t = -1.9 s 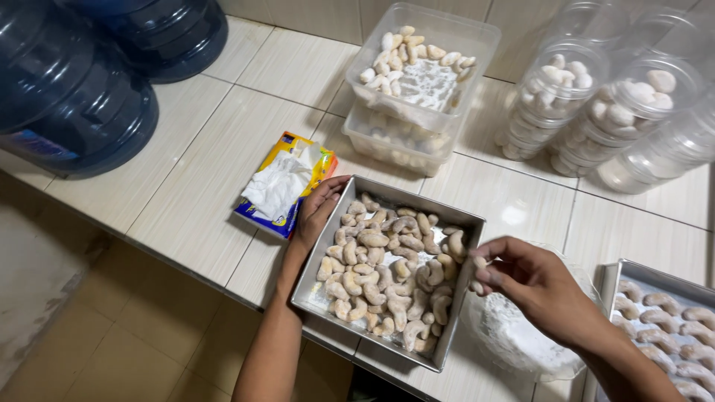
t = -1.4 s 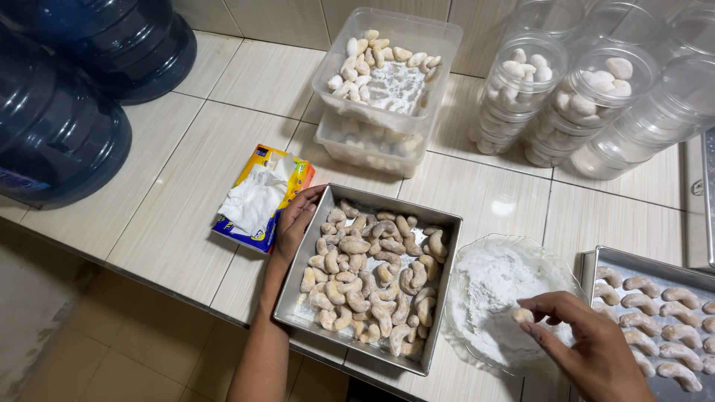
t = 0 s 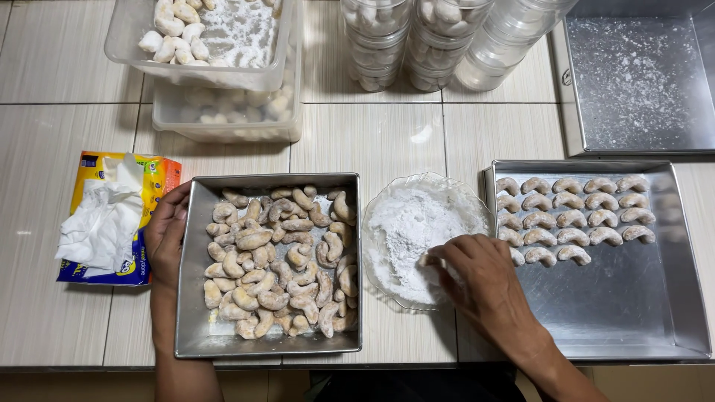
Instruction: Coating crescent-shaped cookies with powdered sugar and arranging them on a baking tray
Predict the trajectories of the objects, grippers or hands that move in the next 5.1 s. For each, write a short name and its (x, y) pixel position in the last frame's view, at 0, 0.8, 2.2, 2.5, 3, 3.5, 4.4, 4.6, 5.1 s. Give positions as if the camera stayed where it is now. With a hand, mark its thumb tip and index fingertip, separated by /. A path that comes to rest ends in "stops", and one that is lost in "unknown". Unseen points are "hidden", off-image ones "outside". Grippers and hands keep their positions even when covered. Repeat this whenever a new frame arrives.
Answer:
crescent-shaped cookie: (427, 260) (432, 260) (416, 273) (418, 275) (422, 271) (426, 266) (419, 279) stops
right hand: (436, 271)/(431, 257) (442, 269)/(436, 258) (424, 278)/(420, 267) (427, 280)/(421, 268) (442, 285)/(431, 275) (441, 281)/(437, 273) (426, 288)/(426, 279) stops

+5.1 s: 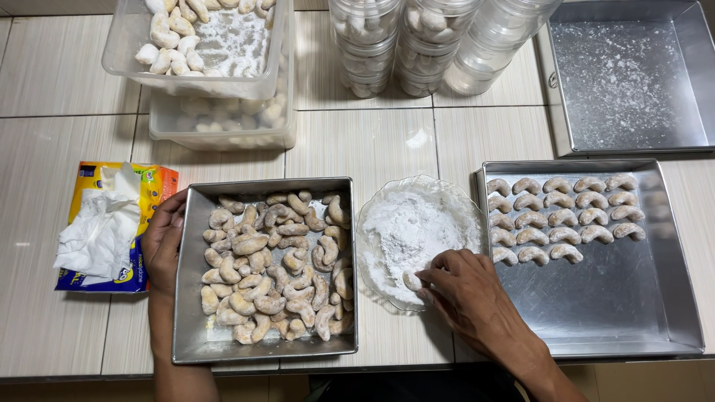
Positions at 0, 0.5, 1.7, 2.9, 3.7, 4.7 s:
crescent-shaped cookie: (412, 283) (424, 272) (422, 281) (417, 282) (427, 278) (422, 270)
right hand: (420, 291)/(420, 280) (439, 285)/(431, 278) (427, 289)/(426, 279) (429, 286)/(418, 280) (432, 288)/(440, 283) (443, 277)/(421, 262)

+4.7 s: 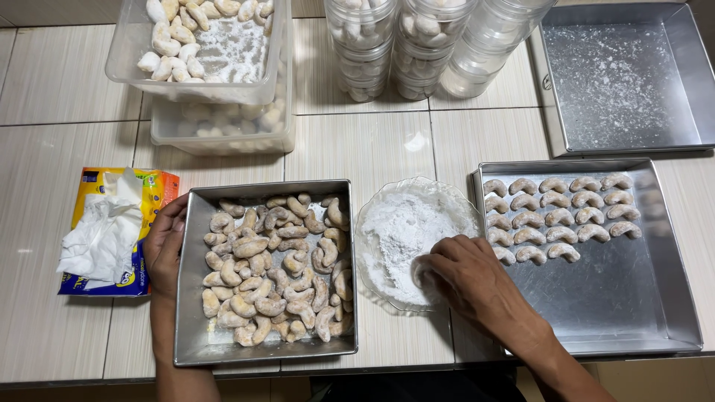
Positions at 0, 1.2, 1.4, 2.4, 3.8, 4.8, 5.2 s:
crescent-shaped cookie: (419, 271) (448, 267) (495, 258) (599, 249) (593, 253) stops
left hand: (181, 222)/(187, 198) (175, 224)/(180, 198) (176, 225)/(178, 198) (117, 193)/(124, 172) (182, 224)/(190, 200) (180, 218)/(188, 191) (181, 218)/(188, 190)
right hand: (440, 278)/(419, 263) (465, 275)/(454, 259) (504, 269)/(503, 251) (607, 254)/(605, 242) (422, 272)/(424, 267) (284, 224)/(277, 217) (280, 225)/(278, 220)

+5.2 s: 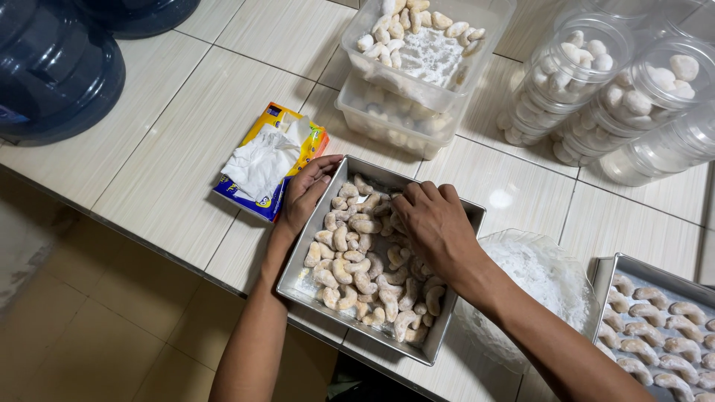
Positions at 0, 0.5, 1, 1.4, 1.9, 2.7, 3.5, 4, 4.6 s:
crescent-shaped cookie: hidden (512, 257) (515, 326) (545, 319) (523, 333) (526, 331) (519, 323) (515, 319) (518, 325)
right hand: (408, 221)/(407, 216) (505, 269)/(510, 257) (522, 345)/(519, 326) (547, 331)/(545, 317) (534, 340)/(518, 337) (532, 332)/(532, 333) (527, 324)/(530, 332) (530, 334)/(525, 336) (535, 341)/(527, 337)

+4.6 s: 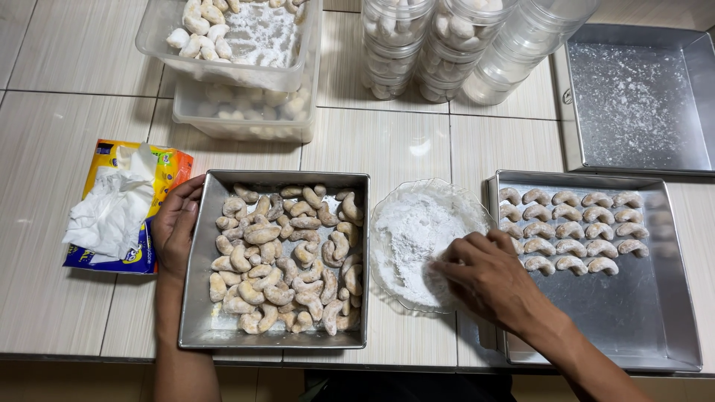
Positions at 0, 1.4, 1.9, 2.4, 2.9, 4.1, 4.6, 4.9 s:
crescent-shaped cookie: (431, 267) (425, 275) (426, 273) (424, 280) (426, 270) stops
right hand: (448, 275)/(442, 274) (446, 287)/(429, 279) (451, 275)/(432, 270) (435, 292)/(432, 281) (436, 280)/(437, 277) (440, 279)/(426, 270) (433, 286)/(426, 273) (439, 280)/(425, 269)

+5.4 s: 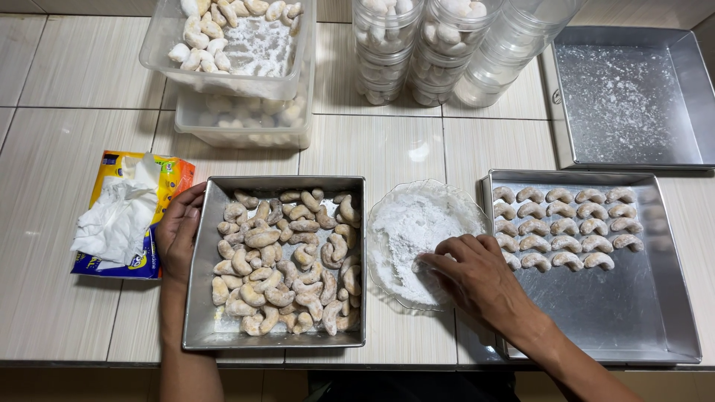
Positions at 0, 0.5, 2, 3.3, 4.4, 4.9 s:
right hand: (439, 273)/(420, 258) (444, 271)/(434, 256) (422, 278)/(418, 267) (445, 281)/(432, 272) (428, 282)/(427, 273) (436, 283)/(430, 278)

